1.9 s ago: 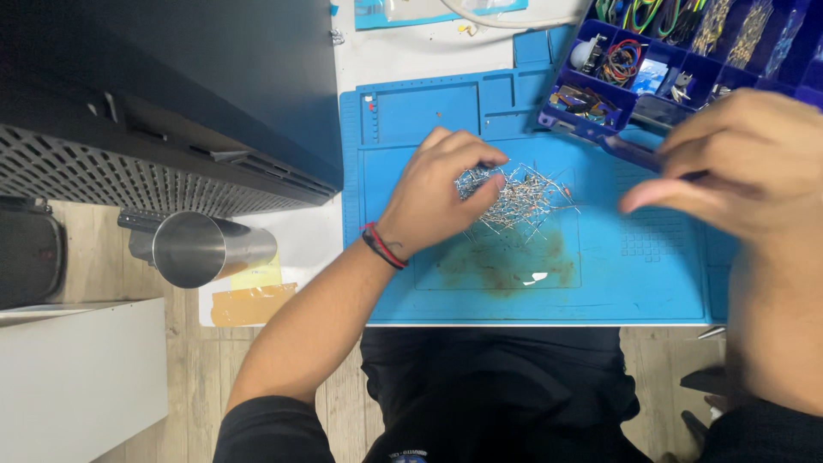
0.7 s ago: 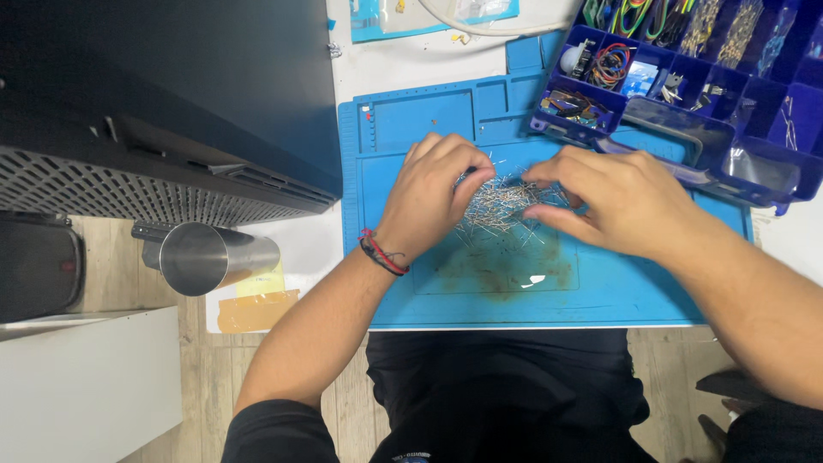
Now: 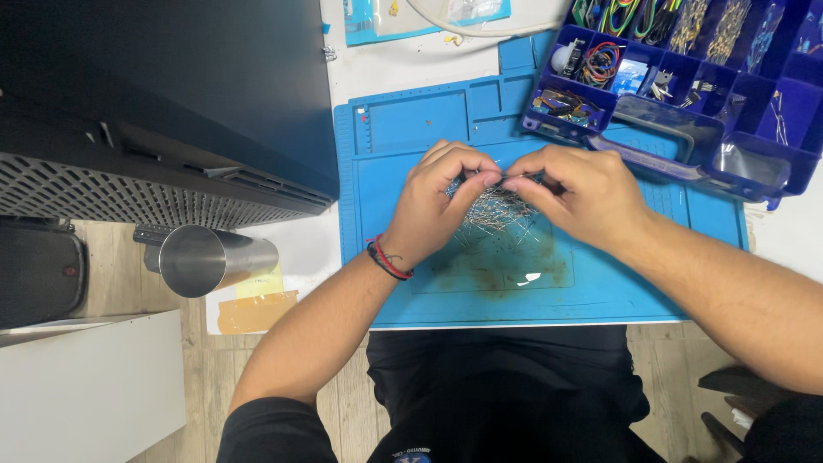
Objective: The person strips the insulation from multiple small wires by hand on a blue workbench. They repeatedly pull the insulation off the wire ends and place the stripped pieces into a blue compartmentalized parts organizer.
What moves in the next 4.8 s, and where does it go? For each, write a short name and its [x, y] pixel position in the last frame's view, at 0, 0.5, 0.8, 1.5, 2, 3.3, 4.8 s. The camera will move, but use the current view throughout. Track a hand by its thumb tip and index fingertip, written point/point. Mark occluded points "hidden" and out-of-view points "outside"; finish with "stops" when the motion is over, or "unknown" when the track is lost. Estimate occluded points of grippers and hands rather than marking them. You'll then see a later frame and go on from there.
left hand: [497, 175]/[498, 172] [499, 182]/[507, 176] [504, 184]/[507, 174] [505, 193]/[499, 183] [507, 197]/[497, 182] [505, 192]/[493, 188] [505, 193]/[511, 188]

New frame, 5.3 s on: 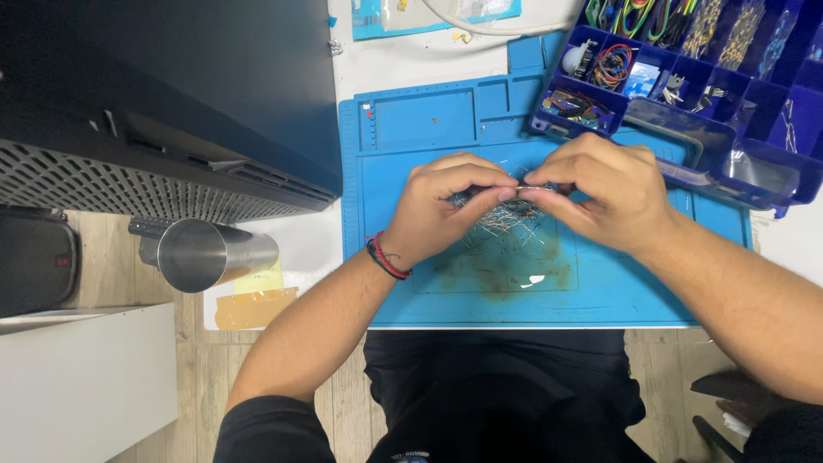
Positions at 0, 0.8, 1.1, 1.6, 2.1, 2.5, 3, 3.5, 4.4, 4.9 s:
thin silver wire lead: [519, 188] [518, 189] [518, 184] [519, 182] [520, 186] [514, 184] [510, 173] [506, 162] hidden hidden
left hand: [511, 190]/[516, 186] [512, 191]/[519, 184] [509, 188]/[517, 183] [509, 187]/[515, 183] [508, 190]/[516, 184] [511, 192]/[512, 183] [502, 180]/[509, 174] [498, 172]/[502, 172] [494, 205]/[494, 185] [472, 196]/[493, 187]
right hand: [526, 180]/[528, 181] [525, 178]/[524, 185] [526, 174]/[520, 178] [528, 176]/[524, 177] [529, 176]/[524, 177] [513, 206]/[518, 146] [529, 186]/[563, 125] [736, 52]/outside [610, 150]/[664, 178] [536, 206]/[527, 180]

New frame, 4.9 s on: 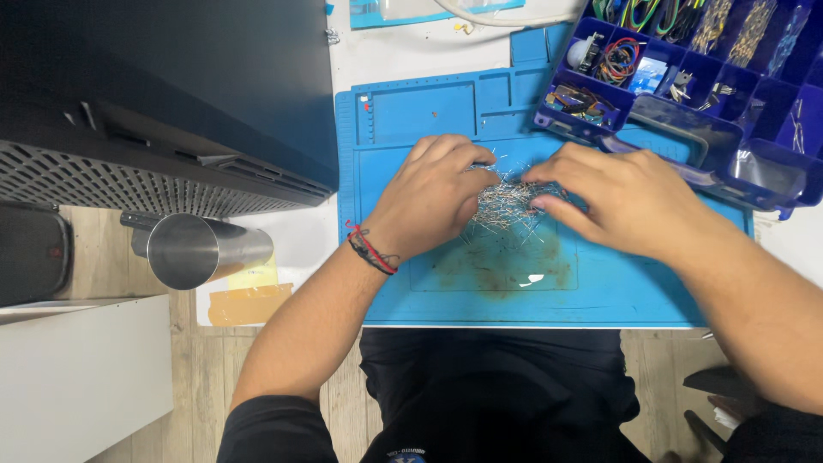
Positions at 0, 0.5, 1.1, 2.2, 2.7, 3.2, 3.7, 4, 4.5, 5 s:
thin silver wire lead: hidden [516, 195] [519, 185] [519, 192] [520, 184] [520, 184] [520, 182] stops
left hand: [472, 193]/[494, 184] [484, 197]/[484, 193] [507, 192]/[506, 187] [512, 194]/[514, 189] [511, 187]/[510, 186] [513, 186]/[513, 185] [513, 187]/[508, 176] [513, 187]/[507, 178] [515, 188]/[516, 168] [512, 188]/[525, 181]
right hand: [538, 204]/[529, 177] [526, 204]/[537, 195] [527, 188]/[533, 185] [530, 183]/[532, 180] [529, 181]/[531, 181] [529, 178]/[530, 178] [531, 173]/[530, 182] [530, 174]/[529, 182] stops

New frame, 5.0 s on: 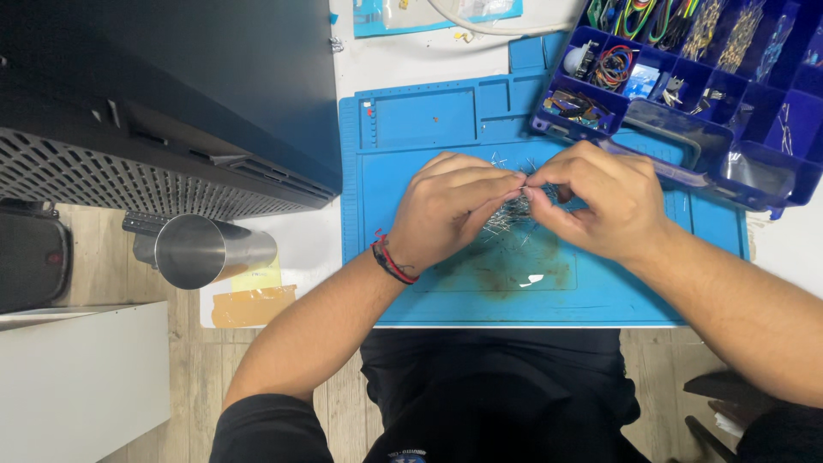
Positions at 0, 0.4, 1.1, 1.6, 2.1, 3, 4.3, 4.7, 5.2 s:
thin silver wire lead: [526, 184] [527, 184] [526, 190] [524, 190] [523, 195] [527, 204] [526, 200] stops
left hand: [512, 189]/[524, 182] [512, 192]/[525, 185] [513, 192]/[526, 187] [515, 196]/[524, 184] [517, 196]/[523, 194] [519, 207]/[526, 198] [520, 203]/[521, 194] stops
right hand: [525, 180]/[531, 185] [527, 181]/[535, 187] [531, 182]/[536, 190] [528, 179]/[535, 188] [525, 188]/[532, 194] [525, 198]/[534, 202] [530, 191]/[533, 197] [526, 184]/[528, 193] [529, 187]/[526, 193]

